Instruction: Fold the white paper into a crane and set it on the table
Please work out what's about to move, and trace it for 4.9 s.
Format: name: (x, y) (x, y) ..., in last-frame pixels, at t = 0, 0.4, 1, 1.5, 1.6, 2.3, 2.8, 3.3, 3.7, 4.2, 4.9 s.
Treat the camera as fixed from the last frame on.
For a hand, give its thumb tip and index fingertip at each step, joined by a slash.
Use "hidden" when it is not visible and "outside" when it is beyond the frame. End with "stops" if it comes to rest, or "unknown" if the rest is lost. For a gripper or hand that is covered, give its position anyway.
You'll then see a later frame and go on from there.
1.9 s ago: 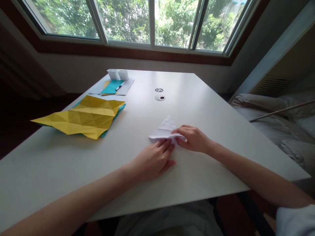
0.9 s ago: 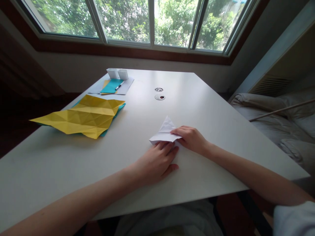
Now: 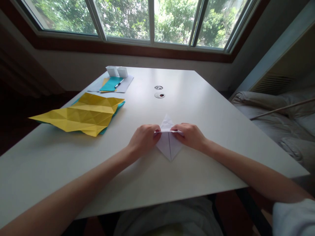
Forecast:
left hand: (158, 133)/(160, 134) (159, 134)/(161, 137) (157, 134)/(160, 135) (159, 134)/(158, 140) (158, 134)/(157, 139) (160, 131)/(155, 136) (163, 131)/(152, 136) (164, 131)/(164, 134) (159, 137)/(164, 135) (162, 141)/(168, 141) (167, 152)/(174, 147)
right hand: (175, 133)/(172, 132) (175, 132)/(173, 132) (180, 133)/(177, 131) (175, 133)/(178, 135) (175, 133)/(178, 136) (175, 130)/(175, 130) (173, 131)/(182, 131) (175, 129)/(173, 132) stops

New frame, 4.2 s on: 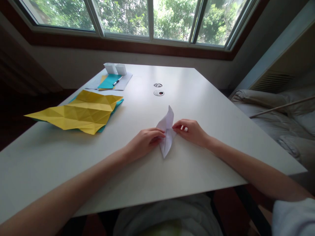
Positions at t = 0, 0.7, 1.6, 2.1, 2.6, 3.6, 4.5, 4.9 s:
left hand: (160, 139)/(167, 139) (166, 150)/(173, 145) (161, 138)/(162, 134) (168, 146)/(172, 137) (169, 150)/(173, 143) stops
right hand: (176, 129)/(173, 130) (176, 129)/(172, 130) (175, 130)/(174, 129) (176, 127)/(173, 120) (178, 119)/(173, 121) (179, 128)/(174, 127) (176, 124)/(171, 119) (173, 120)/(171, 117)

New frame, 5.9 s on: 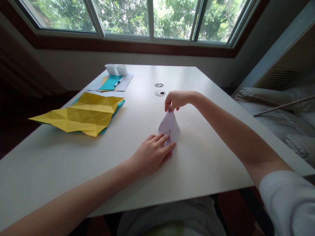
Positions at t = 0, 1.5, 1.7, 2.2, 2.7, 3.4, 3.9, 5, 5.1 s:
white origami paper: (169, 129) (169, 129) (169, 129) (169, 129) (169, 128) (170, 133) (170, 134) (169, 137) (171, 136)
left hand: (171, 152)/(176, 145) (171, 153)/(175, 145) (171, 152)/(176, 144) (170, 152)/(175, 144) (171, 153)/(175, 145) (166, 142)/(172, 135) (163, 135)/(166, 135) (162, 143)/(168, 134) (160, 141)/(168, 133)
right hand: (170, 113)/(166, 112) (172, 112)/(169, 112) (172, 113)/(169, 113) (171, 110)/(168, 111) (182, 114)/(179, 114) (177, 130)/(173, 131) (176, 134)/(171, 133) (180, 146)/(172, 141) (185, 139)/(179, 136)

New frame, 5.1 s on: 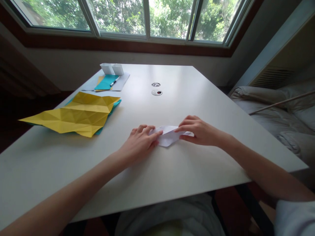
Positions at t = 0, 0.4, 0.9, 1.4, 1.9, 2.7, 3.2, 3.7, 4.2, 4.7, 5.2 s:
white origami paper: (167, 135) (164, 135) (168, 136) (180, 146) (181, 142) (177, 142) stops
left hand: (157, 140)/(164, 132) (149, 135)/(161, 132) (162, 147)/(170, 141) (175, 172)/(180, 158) (157, 136)/(161, 135) (157, 142)/(158, 144) (158, 145)/(159, 146) (160, 146)/(158, 148) (156, 148)/(156, 146) (155, 146)/(155, 149) (157, 152)/(159, 154)
right hand: (180, 138)/(175, 135) (184, 136)/(181, 136) (181, 129)/(182, 127) (177, 134)/(175, 133) (181, 136)/(172, 140) (173, 145)/(170, 144) (170, 145)/(169, 146) (168, 144)/(169, 147) (169, 144)/(170, 146) (168, 146)/(170, 147) (172, 152)/(169, 150)

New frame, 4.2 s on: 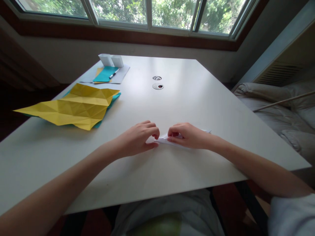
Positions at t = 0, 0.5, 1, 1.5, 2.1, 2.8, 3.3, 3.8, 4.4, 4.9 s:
white origami paper: (180, 138) (180, 137) (178, 136) (169, 126) (160, 130) (160, 134) (160, 133) (159, 133) (157, 132) (161, 132)
left hand: (156, 143)/(156, 141) (155, 140)/(156, 144) (157, 147)/(160, 149) (163, 147)/(170, 139) (170, 158)/(174, 144) (173, 160)/(175, 147) (173, 158)/(176, 147) (172, 159)/(176, 146) (172, 155)/(174, 146) (173, 153)/(177, 135)
right hand: (169, 139)/(171, 141) (169, 141)/(171, 142) (173, 147)/(170, 145) (181, 137)/(177, 143) (181, 135)/(172, 134) (181, 128)/(176, 128) (183, 128)/(184, 130) (184, 126)/(183, 128) (185, 130)/(181, 130) (186, 130)/(182, 130)

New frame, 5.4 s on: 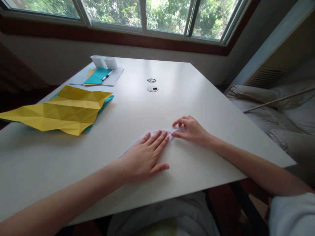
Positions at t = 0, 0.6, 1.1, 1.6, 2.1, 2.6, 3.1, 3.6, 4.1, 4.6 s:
white origami paper: (155, 136) (155, 135) (155, 135) (154, 136) (155, 136) (159, 129) (162, 131) (159, 132) (158, 132) (162, 138)
left hand: (169, 166)/(170, 138) (169, 168)/(171, 139) (170, 168)/(170, 139) (170, 168)/(170, 139) (170, 168)/(170, 138) (162, 160)/(167, 140) (167, 154)/(162, 132) (160, 164)/(165, 138) (159, 167)/(159, 138) (158, 151)/(160, 132)
right hand: (173, 134)/(174, 127) (178, 132)/(176, 129) (179, 131)/(178, 132) (175, 130)/(177, 130) (177, 129)/(178, 128) (177, 133)/(169, 125) (170, 157)/(164, 131) (171, 162)/(165, 132) (172, 159)/(166, 130) (175, 150)/(165, 134)

